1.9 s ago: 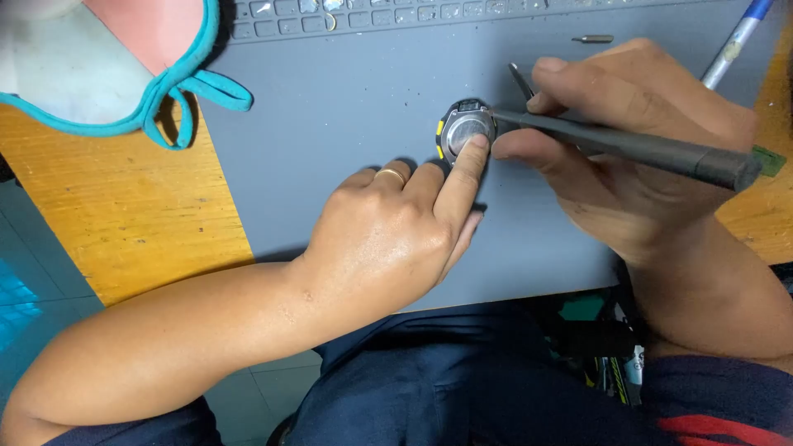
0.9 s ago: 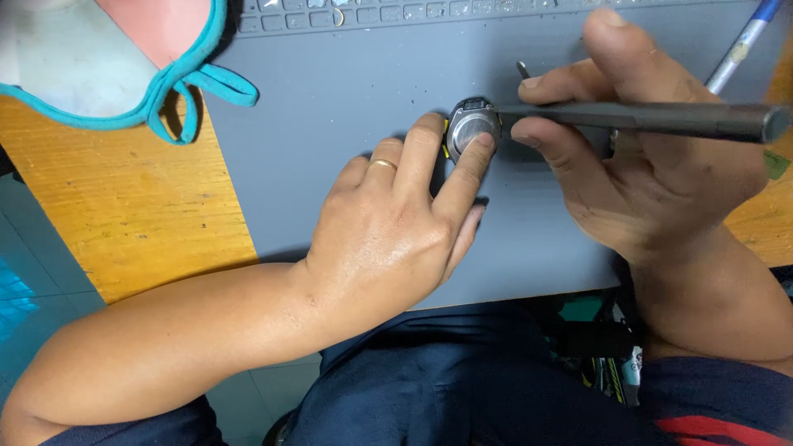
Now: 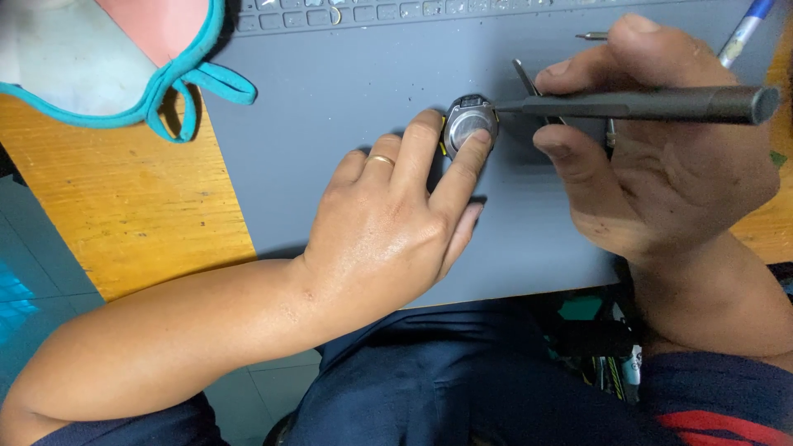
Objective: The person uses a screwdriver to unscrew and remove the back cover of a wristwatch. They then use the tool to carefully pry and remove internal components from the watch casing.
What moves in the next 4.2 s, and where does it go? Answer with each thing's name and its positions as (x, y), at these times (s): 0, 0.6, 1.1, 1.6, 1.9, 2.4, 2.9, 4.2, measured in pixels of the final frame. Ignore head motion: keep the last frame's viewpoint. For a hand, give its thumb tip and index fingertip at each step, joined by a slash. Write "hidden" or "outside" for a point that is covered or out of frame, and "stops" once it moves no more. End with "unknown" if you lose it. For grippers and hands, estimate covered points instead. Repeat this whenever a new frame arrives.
dark gray precision screwdriver: (634, 105) (635, 103) (636, 119) (639, 119) (632, 126) (639, 121) (631, 123) (644, 103)
right hand: (553, 134)/(632, 36) (573, 121)/(642, 37) (558, 131)/(630, 60) (564, 137)/(590, 60) (556, 137)/(622, 55) (557, 145)/(621, 53) (565, 141)/(660, 55) (545, 147)/(569, 68)

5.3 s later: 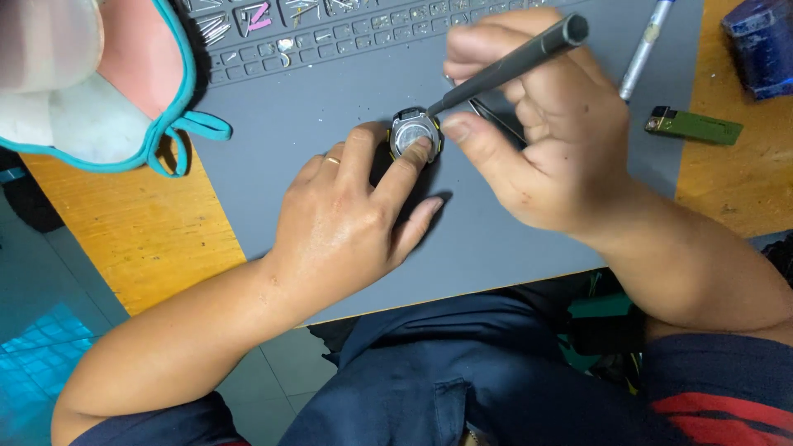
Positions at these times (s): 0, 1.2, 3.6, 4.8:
black and yellow wristwatch case: (415, 135) (427, 145) (447, 141) (443, 120)
dark gray precision screwdriver: (507, 69) hidden hidden (543, 85)
left hand: (438, 199)/(421, 136) (424, 138)/(426, 109) (464, 173)/(427, 110) (442, 174)/(445, 116)

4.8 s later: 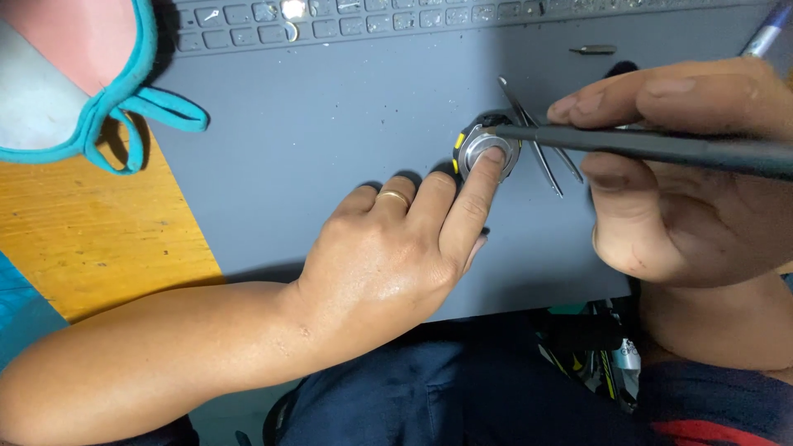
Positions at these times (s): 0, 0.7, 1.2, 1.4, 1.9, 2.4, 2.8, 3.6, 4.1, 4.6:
dark gray precision screwdriver: (650, 146) (651, 188) (649, 154) (649, 157) (646, 161) (662, 170) (668, 178) (671, 175) (658, 168) (669, 139)
left hand: (473, 211)/(494, 148) (471, 203)/(497, 148) (435, 200)/(493, 148) (430, 199)/(493, 148) (439, 205)/(494, 147) (461, 208)/(503, 146) (477, 212)/(503, 149) (452, 197)/(506, 147) (427, 204)/(498, 150) (427, 204)/(497, 150)
right hand: (599, 143)/(649, 98) (565, 183)/(609, 119) (579, 163)/(689, 61) (571, 186)/(612, 98) (564, 165)/(617, 108) (561, 177)/(626, 210) (565, 179)/(616, 117) (569, 178)/(599, 147) (560, 179)/(653, 98) (571, 157)/(686, 109)

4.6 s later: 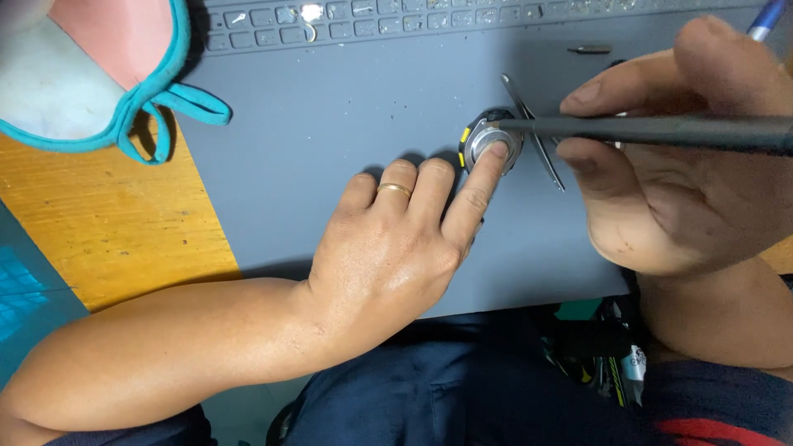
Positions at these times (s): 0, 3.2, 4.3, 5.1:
black and yellow wristwatch case: (491, 141) (479, 155) (479, 155) (476, 132)
dark gray precision screwdriver: (654, 130) hidden (749, 299) (667, 206)
left hand: (437, 197)/(501, 146) (428, 202)/(395, 171) (452, 212)/(507, 147) (463, 162)/(483, 73)
right hand: (569, 151)/(665, 101) outside outside/(755, 272) (593, 219)/(616, 176)

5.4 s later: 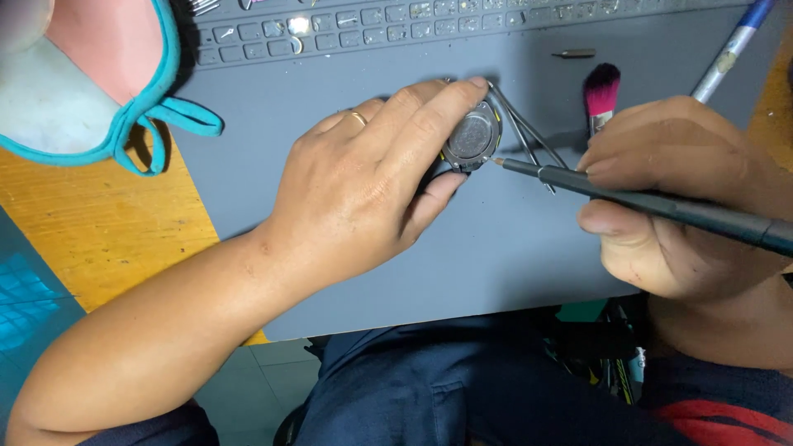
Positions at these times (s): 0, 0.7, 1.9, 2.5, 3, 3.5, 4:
dark gray precision screwdriver: (652, 201) (644, 204) (632, 202) (638, 214) (632, 214) (622, 209) (632, 203)
left hand: (454, 169)/(472, 89) (460, 167)/(475, 97) (460, 169)/(464, 139) stops
right hand: (584, 210)/(601, 170) (578, 213)/(595, 176) (658, 226)/(641, 142) (565, 214)/(606, 215) (564, 215)/(601, 178) (652, 242)/(601, 158) (571, 229)/(597, 144)

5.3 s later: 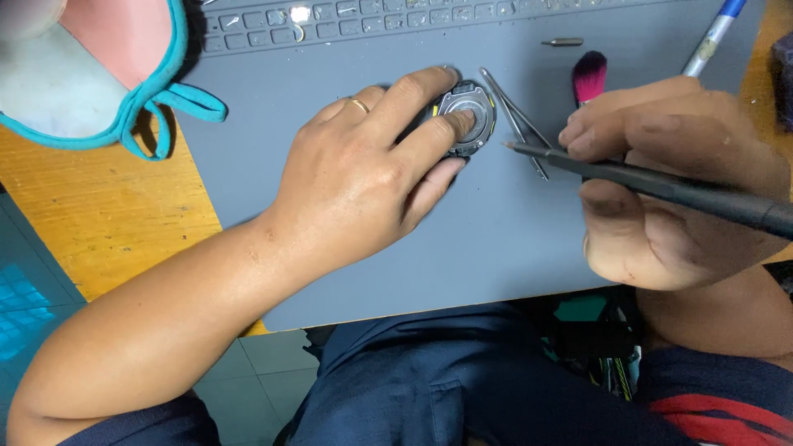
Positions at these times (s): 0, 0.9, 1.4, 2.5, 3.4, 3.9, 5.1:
black and yellow wristwatch case: (465, 118) (463, 125) (459, 132) (450, 136) (438, 132) stops
dark gray precision screwdriver: (657, 185) (500, 174) (500, 158) (571, 21) (627, 144) (613, 149) (595, 158)
left hand: (457, 152)/(457, 123) (458, 158)/(461, 129) (443, 168)/(455, 138) (438, 171)/(446, 120) (461, 170)/(439, 89) (439, 150)/(437, 113) (438, 150)/(436, 115)
right hand: (599, 183)/(625, 136) (497, 151)/(512, 157) (507, 160)/(517, 148) (581, 31)/(556, 19) (566, 164)/(585, 116) (549, 167)/(564, 118) (538, 187)/(547, 101)

